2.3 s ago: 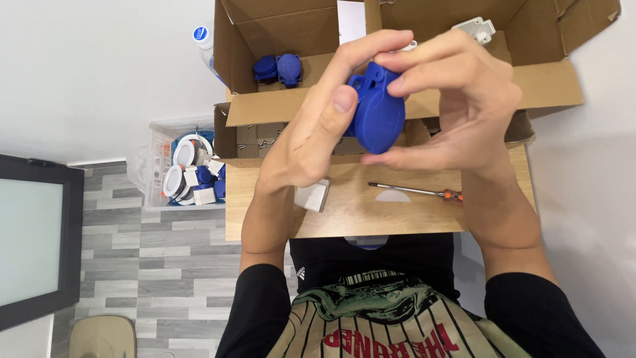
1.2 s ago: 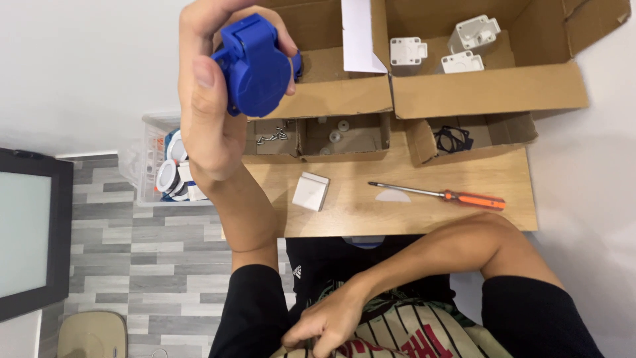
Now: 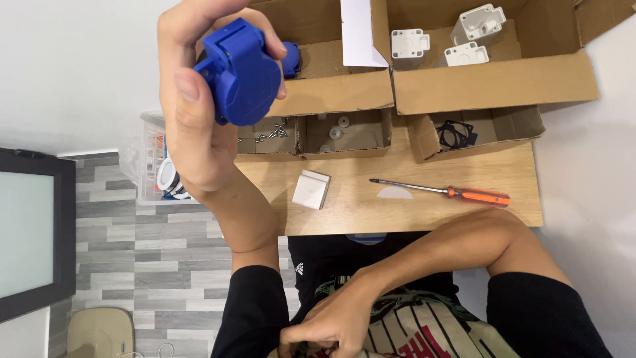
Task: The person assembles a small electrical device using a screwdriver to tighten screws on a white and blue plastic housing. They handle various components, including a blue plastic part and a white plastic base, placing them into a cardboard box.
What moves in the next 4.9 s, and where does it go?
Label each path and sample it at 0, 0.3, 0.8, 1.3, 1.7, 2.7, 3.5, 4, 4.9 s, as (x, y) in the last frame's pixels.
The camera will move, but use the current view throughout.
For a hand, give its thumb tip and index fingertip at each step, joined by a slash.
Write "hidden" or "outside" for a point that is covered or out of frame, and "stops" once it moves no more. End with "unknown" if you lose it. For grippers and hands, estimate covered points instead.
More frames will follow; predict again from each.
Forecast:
blue socket cover with black insert: (240, 74) (242, 77) (275, 81) (286, 83) (322, 93) (321, 81) (242, 53) (239, 33) (265, 38)
left hand: (189, 79)/(238, 5) (194, 79)/(241, 7) (273, 118)/(238, 27) (309, 94)/(266, 62) (295, 77)/(340, 50) (314, 80)/(316, 32) (208, 51)/(246, 14) (226, 1)/outside (277, 56)/(268, 23)
right hand: (336, 357)/outside (344, 355)/(320, 354) (324, 315)/(288, 295) (387, 150)/(385, 139) (396, 100)/(400, 96) (385, 101)/(396, 58) (382, 103)/(386, 83) (322, 174)/(316, 155) (316, 204)/(301, 189)

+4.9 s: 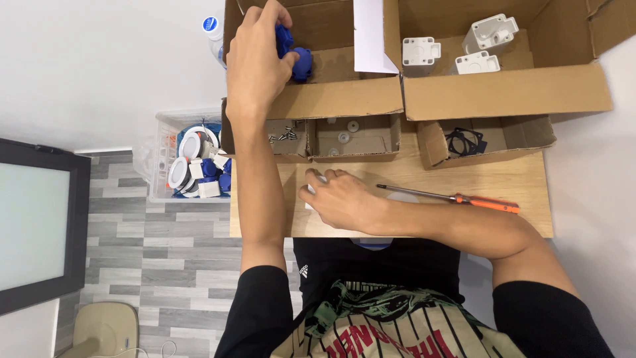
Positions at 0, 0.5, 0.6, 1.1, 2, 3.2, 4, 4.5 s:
blue socket cover with black insert: (282, 42) (287, 56) (288, 59) (296, 82) (296, 82) hidden hidden hidden
white plastic base housing: (315, 189) (365, 131) (388, 118) (407, 111) (413, 101) (355, 207) (368, 208) (375, 211)
thin translucent plastic piece: (402, 197) (402, 197) (402, 197) (402, 197) (402, 197) (402, 197) (409, 217) (393, 206)
left hand: (292, 59)/(285, 27) (329, 28)/(319, 20) (337, 40)/(350, 29) (372, 105)/(413, 31) (379, 118)/(406, 34) (371, 224)/(345, 192) (385, 224)/(364, 200) (382, 232)/(373, 192)
right hand: (325, 206)/(311, 191) (361, 169)/(365, 114) (365, 148)/(384, 78) (375, 112)/(408, 45) (376, 116)/(411, 63) (396, 235)/(401, 217) (413, 222)/(412, 220) (389, 216)/(386, 212)

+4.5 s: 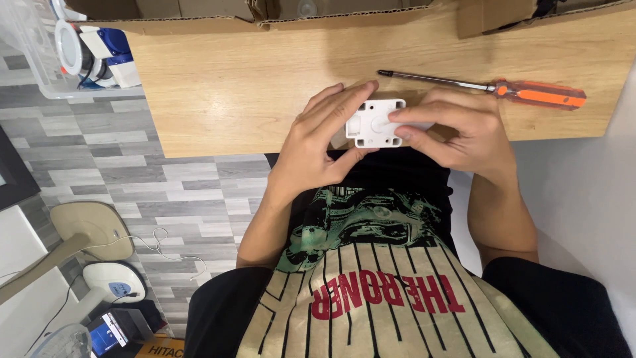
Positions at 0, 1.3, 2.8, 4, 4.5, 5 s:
thin translucent plastic piece: (415, 125) (405, 133) (412, 132) (412, 134) (422, 114) (426, 104)
left hand: (379, 145)/(373, 86) (376, 142)/(372, 87) (377, 144)/(376, 89) (378, 145)/(377, 90) (381, 145)/(374, 100) (381, 146)/(372, 103)
right hand: (395, 126)/(390, 120) (388, 131)/(382, 129) (387, 129)/(381, 127) (388, 129)/(382, 128) (391, 106)/(398, 101) (402, 109)/(412, 95)

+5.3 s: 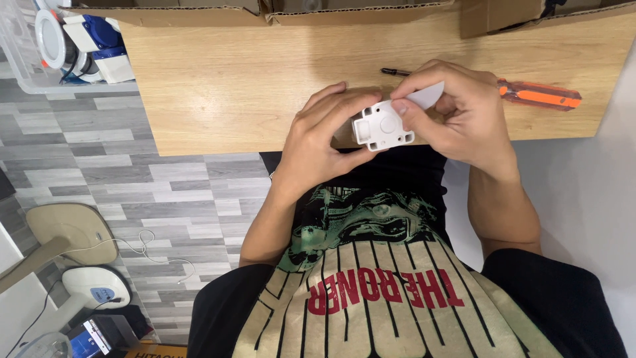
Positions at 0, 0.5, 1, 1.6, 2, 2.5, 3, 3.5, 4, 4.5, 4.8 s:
thin translucent plastic piece: (423, 96) (419, 98) (416, 99) (417, 102) (417, 102) (418, 102) (419, 101) (419, 102) (420, 129) (417, 128) (415, 128)
right hand: (393, 101)/(397, 96) (387, 101)/(391, 99) (386, 100)/(388, 98) (387, 102)/(389, 102) (387, 102)/(391, 104) (392, 100)/(393, 103) (391, 100)/(392, 101) (391, 101)/(393, 103) (397, 133)/(393, 136) stops

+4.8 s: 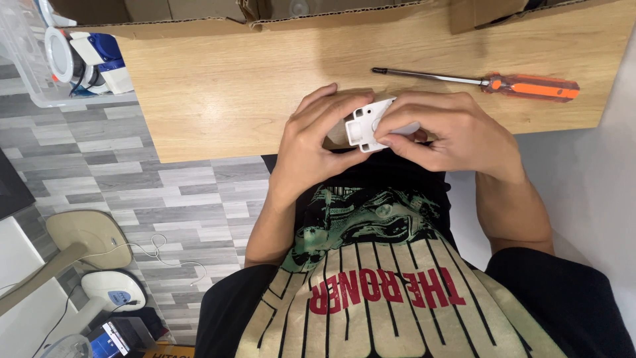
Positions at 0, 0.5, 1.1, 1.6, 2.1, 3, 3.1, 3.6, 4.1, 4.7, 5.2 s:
white plastic base housing: (372, 125) (371, 126) (372, 126) (372, 125) (373, 125) (373, 127) (374, 127) (376, 128) (371, 153) outside outside
thin translucent plastic piece: (403, 127) (407, 126) (406, 128) (405, 128) (404, 128) (406, 130) (407, 130) (436, 104) (426, 103) (422, 110) (421, 118)
left hand: (378, 143)/(373, 97) (378, 144)/(373, 98) (378, 145)/(373, 98) (379, 144)/(372, 97) (379, 145)/(372, 97) (381, 147)/(374, 100) (381, 147)/(375, 100) (383, 148)/(373, 102) (371, 157)/(379, 96) unknown
right hand: (385, 130)/(378, 139) (388, 132)/(382, 139) (386, 130)/(384, 140) (385, 131)/(382, 139) (385, 130)/(380, 139) (386, 135)/(384, 142) (387, 135)/(386, 142) (409, 100)/(412, 94) (404, 107)/(404, 92) (401, 116)/(401, 115) (400, 120)/(396, 119)

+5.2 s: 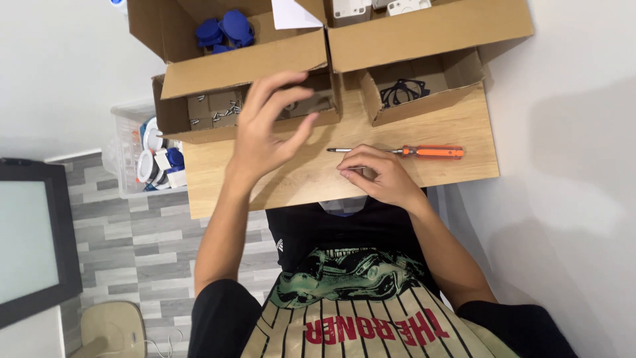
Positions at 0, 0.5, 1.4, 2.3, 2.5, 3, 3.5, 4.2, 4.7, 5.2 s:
thin translucent plastic piece: (356, 170) (339, 174) (322, 175) (322, 176) (322, 176) (324, 175) hidden hidden hidden hidden
assembled white and blue socket: hidden hidden (201, 166) (180, 166) (141, 184) (251, 194) (302, 190) (302, 192) (309, 189) (308, 193)
left hand: (314, 110)/(310, 94) (117, 139)/(119, 135) (213, 162)/(212, 163) (172, 166)/(171, 161) (136, 186)/(128, 178) (274, 210)/(256, 174) (322, 208)/(312, 169) (318, 193)/(316, 185) (315, 196)/(317, 199) (319, 199)/(323, 199)
right hand: (342, 172)/(340, 172) (333, 176)/(328, 173) (323, 180)/(318, 173) (322, 178)/(318, 170) (321, 180)/(319, 171) (323, 178)/(319, 168) (319, 210)/(314, 171) (321, 201)/(316, 172) stops

